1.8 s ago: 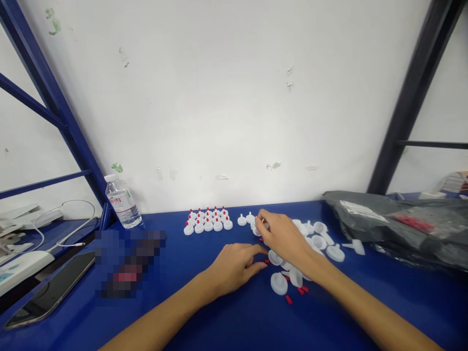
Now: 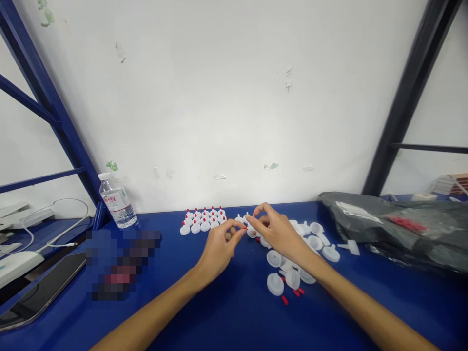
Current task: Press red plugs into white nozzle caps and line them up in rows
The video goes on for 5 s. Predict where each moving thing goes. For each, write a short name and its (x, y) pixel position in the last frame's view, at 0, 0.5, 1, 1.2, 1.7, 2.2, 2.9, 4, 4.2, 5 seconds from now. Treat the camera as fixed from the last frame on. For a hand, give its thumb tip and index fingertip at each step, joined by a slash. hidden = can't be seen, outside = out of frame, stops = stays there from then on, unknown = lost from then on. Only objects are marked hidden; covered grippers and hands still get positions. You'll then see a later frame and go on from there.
white nozzle cap: (252, 229) (249, 231) (252, 228) (254, 228) (256, 231) (253, 230) (204, 239) (186, 237) stops
small red plug: (245, 228) (244, 224) (244, 224) (245, 226) (247, 227) (244, 224) (205, 232) hidden hidden (184, 230)
left hand: (246, 229)/(246, 231) (246, 225)/(247, 226) (245, 222)/(245, 223) (247, 224)/(247, 224) (245, 228)/(248, 229) (247, 225)/(245, 222) (201, 235)/(205, 236) (198, 215)/(193, 221) (223, 227)/(214, 239) (243, 256)/(236, 266)
right hand: (249, 217)/(255, 218) (245, 218)/(251, 218) (250, 213)/(253, 216) (249, 215)/(252, 218) (248, 214)/(249, 219) (251, 208)/(244, 218) (258, 204)/(250, 216) (256, 209)/(251, 225) (246, 232)/(252, 244) (252, 249)/(255, 258)

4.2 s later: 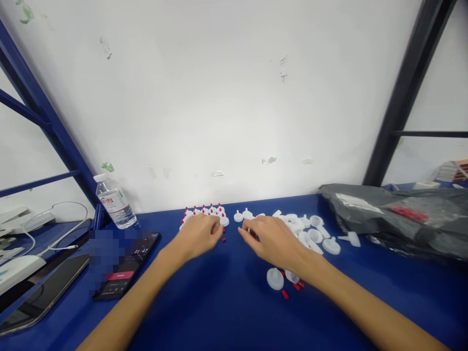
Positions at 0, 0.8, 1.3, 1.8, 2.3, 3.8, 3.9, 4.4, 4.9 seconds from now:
white nozzle cap: (275, 279) (275, 279) (275, 279) (275, 279) (265, 261) (248, 226) (248, 223) (247, 226) (246, 229)
small red plug: (224, 240) hidden hidden hidden hidden (243, 222) stops
left hand: (221, 224)/(213, 236) (242, 252)/(236, 262) (241, 251)/(235, 261) (227, 236)/(224, 233) (228, 235)/(228, 237) (243, 220)/(245, 221) (244, 221)/(246, 218) (245, 224)/(244, 219) (246, 228)/(246, 223)
right hand: (244, 228)/(251, 239) (251, 245)/(254, 254) (250, 245)/(254, 253) (275, 297)/(256, 271) (264, 258)/(254, 257) (246, 235)/(243, 223) (247, 233)/(243, 217) (247, 235)/(247, 216) (246, 239)/(249, 219)

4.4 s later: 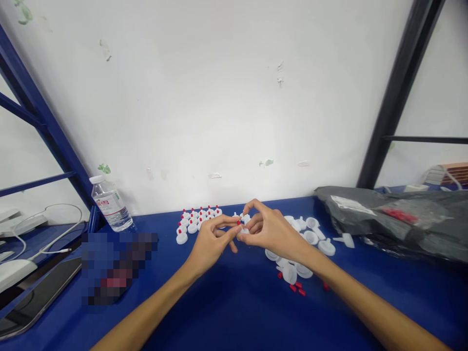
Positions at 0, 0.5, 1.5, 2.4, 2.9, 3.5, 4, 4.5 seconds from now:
white nozzle cap: (244, 228) (243, 231) (200, 231) (192, 234) stops
small red plug: (241, 223) (240, 226) hidden (192, 228) stops
left hand: (242, 227)/(242, 221) (244, 231)/(243, 225) (197, 229)/(204, 226) (232, 235)/(227, 247) (236, 245)/(234, 249) (236, 244)/(233, 249) (225, 233)/(225, 234) (221, 234)/(222, 237)
right hand: (244, 237)/(245, 218) (243, 241)/(246, 221) (245, 223)/(242, 219) (243, 249)/(243, 250) (244, 251)/(245, 255) (245, 249)/(245, 254) (250, 228)/(244, 228) (249, 242)/(244, 236)

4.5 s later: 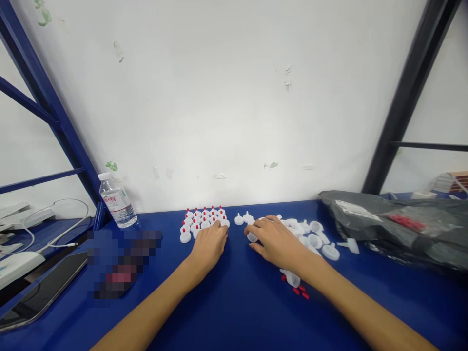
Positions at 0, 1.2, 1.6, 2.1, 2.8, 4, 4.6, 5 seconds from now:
white nozzle cap: (252, 235) (251, 233) (250, 224) (249, 223) (246, 221) (245, 224) (244, 224) (223, 227)
small red plug: hidden hidden hidden (237, 226) (239, 225) (238, 224) (237, 220) (219, 221)
left hand: (224, 234)/(225, 237) (221, 235)/(227, 235) (230, 231)/(235, 231) (237, 228)/(240, 226) (242, 225)/(241, 223) (240, 223)/(239, 223) (239, 219)/(239, 219) (221, 221)/(224, 224)
right hand: (252, 243)/(247, 237) (249, 234)/(244, 230) (250, 226)/(244, 221) (247, 222)/(242, 217) (247, 222)/(241, 215) (243, 227)/(245, 221) (243, 225)/(245, 221) (247, 218)/(246, 218)

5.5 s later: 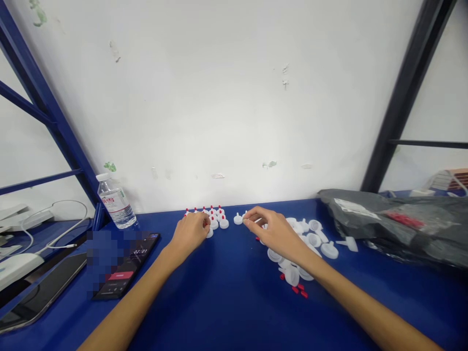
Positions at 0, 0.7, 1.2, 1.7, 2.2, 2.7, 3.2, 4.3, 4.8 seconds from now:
white nozzle cap: hidden hidden hidden hidden hidden hidden (264, 228) (248, 225) (248, 227)
small red plug: (257, 239) (257, 239) (257, 239) (257, 239) (257, 239) (257, 239) (258, 239) (236, 221) (241, 224)
left hand: (205, 226)/(209, 228) (230, 227)/(226, 240) (237, 246)/(235, 253) (236, 248)/(235, 254) (238, 245)/(234, 254) (241, 244)/(248, 238) (247, 247)/(258, 238) (238, 221)/(238, 222) (242, 223)/(243, 224)
right hand: (247, 220)/(244, 223) (245, 234)/(246, 245) (245, 248)/(248, 256) (244, 248)/(246, 255) (247, 238)/(250, 244) (262, 225)/(262, 227) (261, 230)/(260, 226) (245, 235)/(246, 226) (244, 234)/(244, 226)

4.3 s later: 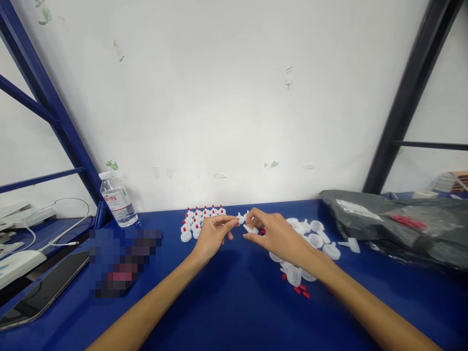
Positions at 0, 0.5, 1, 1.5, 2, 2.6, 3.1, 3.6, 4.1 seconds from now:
white nozzle cap: (250, 225) (250, 226) (251, 224) (249, 224) (250, 220) (224, 226) (221, 229) stops
small red plug: (238, 220) (243, 223) (242, 225) (242, 224) (243, 218) hidden hidden (218, 223) (218, 223)
left hand: (241, 220)/(240, 222) (244, 223)/(245, 223) (242, 223)/(243, 223) (238, 224)/(246, 224) (240, 222)/(246, 219) (221, 222)/(225, 223) (221, 222)/(227, 218) (244, 248)/(247, 238) (243, 249)/(246, 236)
right hand: (247, 234)/(249, 226) (247, 234)/(247, 225) (245, 227)/(249, 222) (245, 227)/(261, 224) (248, 220)/(264, 218) (259, 201)/(257, 210) (256, 206)/(254, 215) (246, 248)/(244, 237) (249, 252)/(242, 239)

